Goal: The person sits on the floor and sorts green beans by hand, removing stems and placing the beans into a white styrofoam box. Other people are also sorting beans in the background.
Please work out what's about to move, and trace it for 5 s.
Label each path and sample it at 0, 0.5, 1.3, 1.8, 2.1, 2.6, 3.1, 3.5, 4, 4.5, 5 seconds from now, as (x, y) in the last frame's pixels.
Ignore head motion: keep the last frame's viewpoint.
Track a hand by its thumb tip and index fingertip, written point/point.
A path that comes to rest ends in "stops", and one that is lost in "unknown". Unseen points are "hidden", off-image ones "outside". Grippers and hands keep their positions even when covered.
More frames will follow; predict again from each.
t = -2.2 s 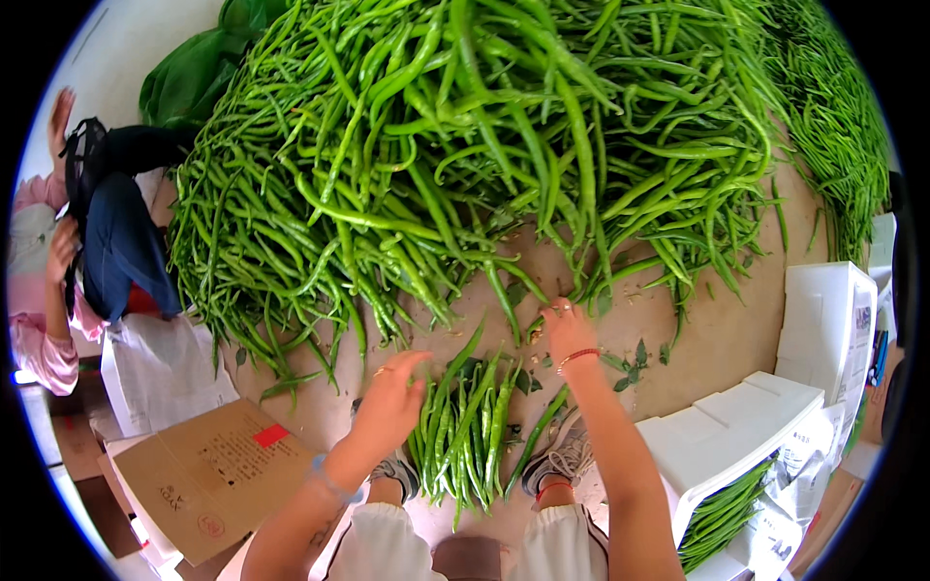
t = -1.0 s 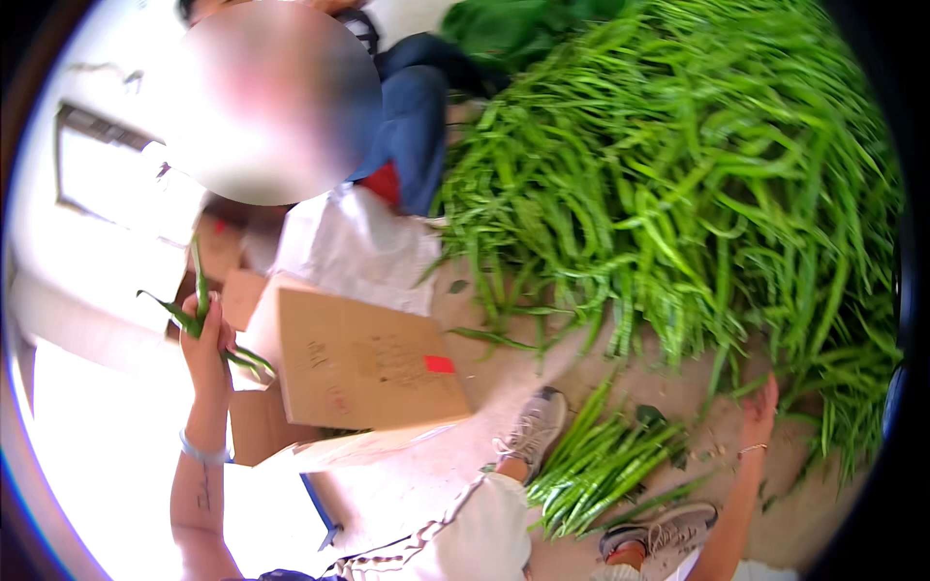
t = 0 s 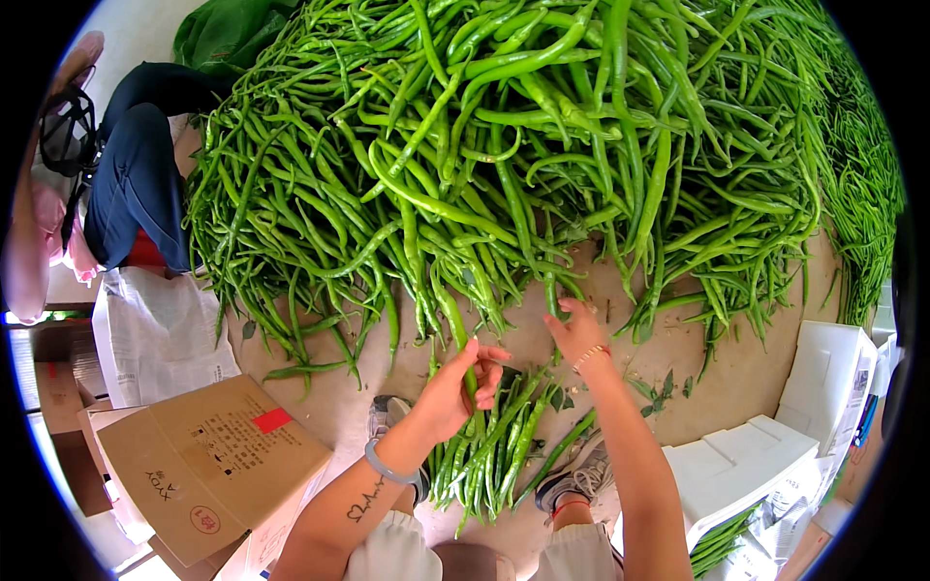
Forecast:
bunch of long green beans: (462, 349) (470, 375) (425, 386) (456, 408) (471, 408) (533, 458) (482, 396) (483, 396) (514, 414) (487, 408) (459, 415)
left hand: (483, 350)/(506, 358) (494, 363)/(510, 356) (438, 379)/(460, 368) (479, 403)/(499, 388) (491, 415)/(500, 406) (553, 454)/(554, 434) (508, 412)/(502, 391) (507, 427)/(508, 409) (525, 406)/(555, 382) (490, 396)/(503, 395) (485, 417)/(486, 411)
right hand: (553, 316)/(565, 305) (572, 436)/(560, 431) (546, 313)/(556, 305) (547, 428)/(546, 428) (629, 334)/(640, 332) (589, 473)/(570, 493) (627, 328)/(648, 322) (596, 422)/(605, 418) (554, 518)/(551, 508) (617, 370)/(626, 363) (577, 430)/(568, 434)

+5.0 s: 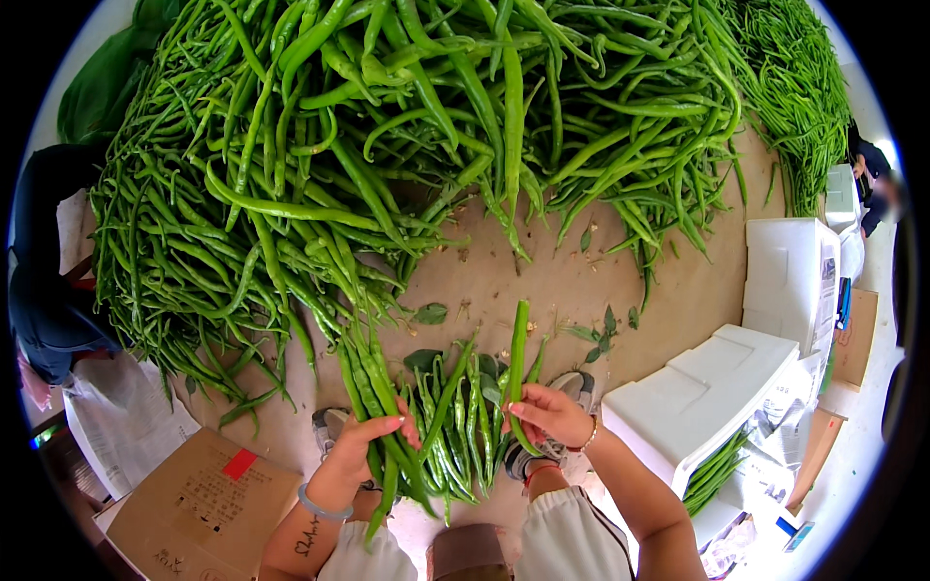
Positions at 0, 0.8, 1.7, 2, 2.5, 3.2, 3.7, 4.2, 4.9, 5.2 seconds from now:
bunch of long green beans: (381, 421) (290, 469) outside hidden (711, 528) (721, 513) hidden hidden hidden hidden
green bean with a blunt end: (517, 370) (550, 386) hidden hidden hidden hidden hidden hidden hidden hidden
small stack of aligned green beans: (450, 433) (450, 433) (450, 433) (450, 433) (450, 433) (450, 433) (450, 433) (450, 433) (451, 453) (449, 459)
left hand: (403, 418)/(407, 410) (258, 464)/(257, 435) unknown
right hand: (514, 404)/(507, 410) (543, 444)/(528, 411) (868, 433)/(864, 408) unknown

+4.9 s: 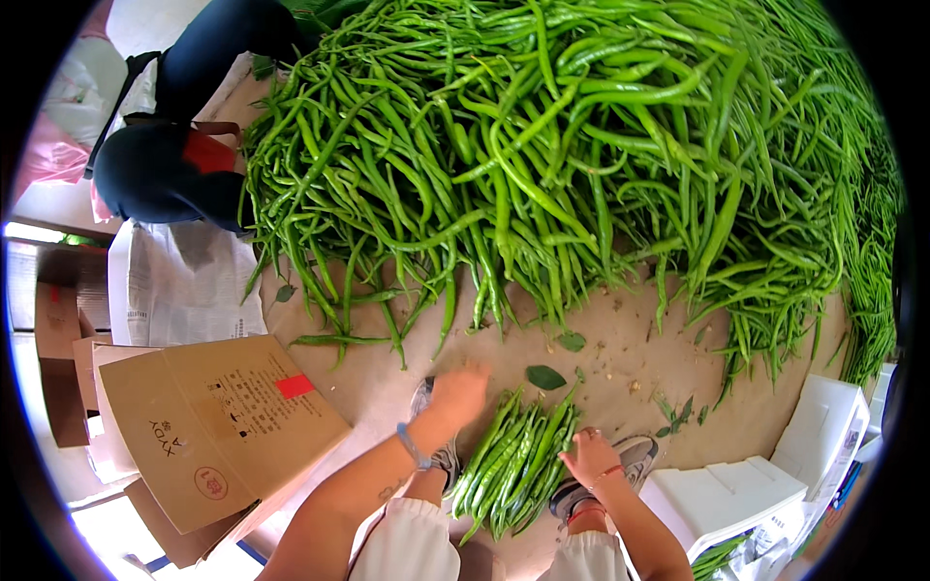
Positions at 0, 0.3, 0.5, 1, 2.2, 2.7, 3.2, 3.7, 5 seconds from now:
bunch of long green beans: hidden (472, 275) (455, 334) (312, 369) (406, 396) (367, 422) (368, 425) (322, 405) (341, 418)
curved green bean: hidden hidden hidden hidden (457, 292) (428, 347) (123, 480) hidden hidden
left hand: (489, 386)/(491, 372) (479, 309)/(494, 302) (454, 393)/(470, 382) (313, 355)/(330, 341) (399, 355)/(421, 352) (322, 379)/(338, 397) (332, 398)/(345, 413) (317, 377)/(320, 357) (312, 391)/(327, 386)
right hand: (565, 457)/(582, 436) (566, 417)/(564, 397) (566, 415)/(565, 397) (596, 241)/(607, 241) (489, 316)/(494, 304) (417, 355)/(418, 351) (282, 368)/(274, 340) (433, 317)/(426, 303) (375, 384)/(365, 355)

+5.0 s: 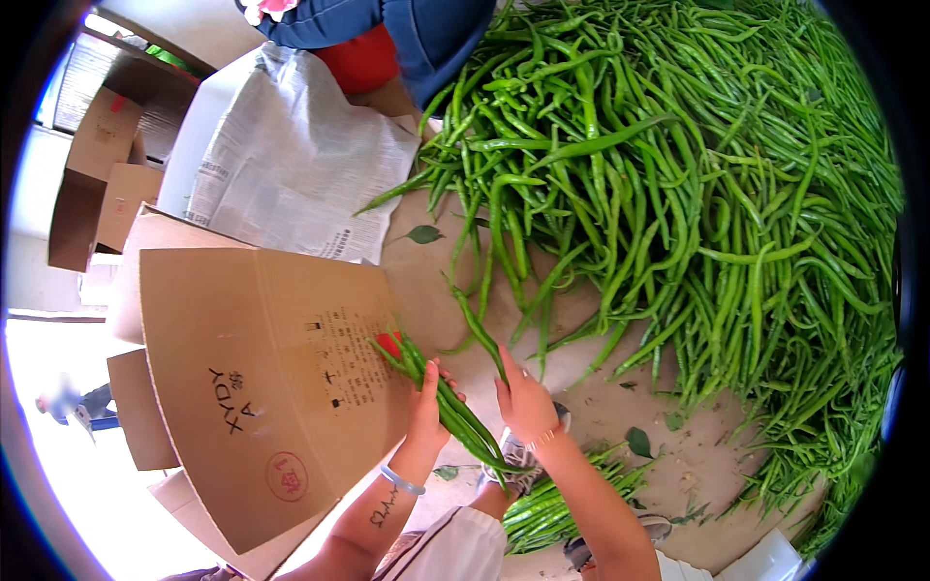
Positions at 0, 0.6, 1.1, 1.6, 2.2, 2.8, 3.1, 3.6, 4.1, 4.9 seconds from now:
bunch of long green beans: (448, 407) (505, 425) (595, 434) (560, 420) (639, 483) (569, 408) (569, 404) (649, 429) (588, 399) (665, 421)
left hand: (430, 366)/(442, 363) (498, 385)/(506, 379) (610, 436)/(622, 402) (577, 405)/(576, 393) (670, 473)/(684, 471) (551, 380)/(581, 351) (548, 378)/(579, 347) (647, 421)/(663, 402) (588, 392)/(602, 360) (664, 420)/(669, 399)
right hand: (502, 387)/(507, 353) (640, 370)/(639, 351) (649, 437)/(657, 415) (723, 381)/(739, 358) (716, 499)/(709, 479) (704, 398)/(702, 391) (699, 441)/(689, 427) (672, 386)/(684, 359) (718, 374)/(708, 359) (685, 371)/(711, 339)

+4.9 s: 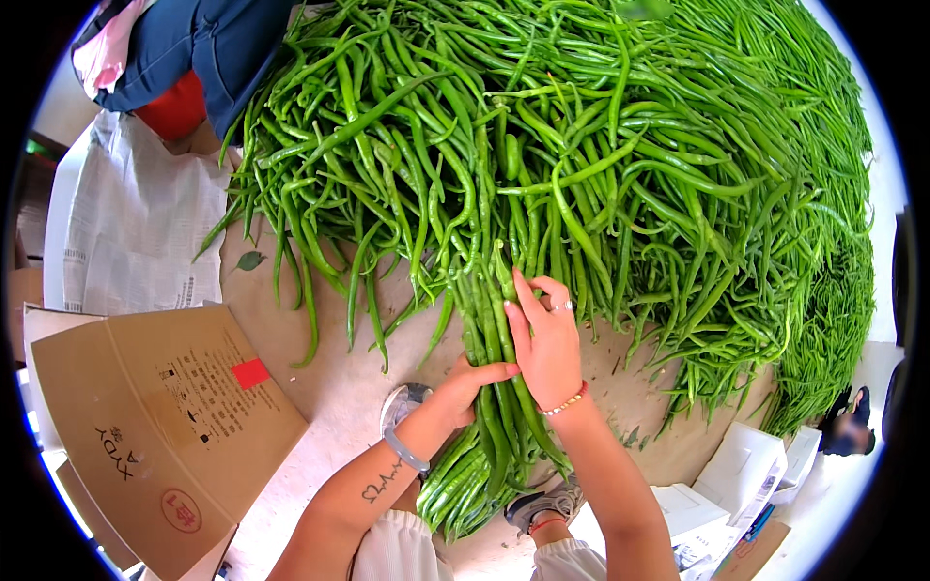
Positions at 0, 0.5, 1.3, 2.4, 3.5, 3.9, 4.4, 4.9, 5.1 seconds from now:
bunch of long green beans: (497, 370) (721, 492) (677, 537) (702, 551) hidden hidden hidden hidden hidden
bunch of long green beans: hidden hidden hidden hidden (576, 397) (591, 410) (588, 418) (569, 408) (566, 413)
left hand: (513, 368)/(518, 346) (690, 524)/(716, 444) (673, 486)/(671, 443) (544, 460)/(544, 460) (595, 408)/(596, 401) (615, 407)/(610, 392) (600, 412)/(602, 407) (582, 395)/(587, 394) (582, 416)/(582, 408)
right hand: (512, 314)/(530, 275) (659, 538)/(733, 449) (676, 533)/(674, 529) (646, 363)/(645, 354) (628, 370)/(621, 372) (581, 467)/(587, 458) (571, 464)/(569, 456) (558, 468)/(557, 456) (619, 371)/(621, 370)

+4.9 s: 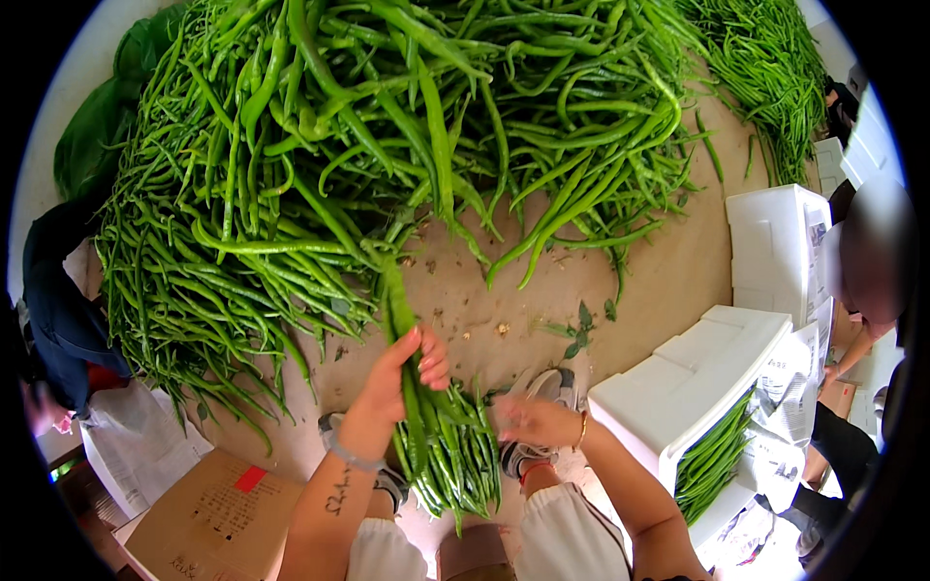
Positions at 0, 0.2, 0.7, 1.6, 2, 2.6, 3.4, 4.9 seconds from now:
bunch of long green beans: (407, 363) (427, 365) (439, 370) (431, 359) (402, 367) (434, 387) (527, 519) (701, 499)
left hand: (416, 341)/(431, 335) (448, 360)/(455, 348) (434, 348)/(457, 327) (446, 362)/(455, 345) (420, 372)/(443, 341) (445, 374)/(455, 350) (622, 529)/(610, 456) outside
right hand: (500, 416)/(501, 399) (535, 266)/(546, 261) (493, 443)/(488, 427) (515, 317)/(524, 309) (525, 320)/(522, 318) (520, 400)/(500, 407) (537, 529)/(597, 441) (709, 491)/(700, 492)

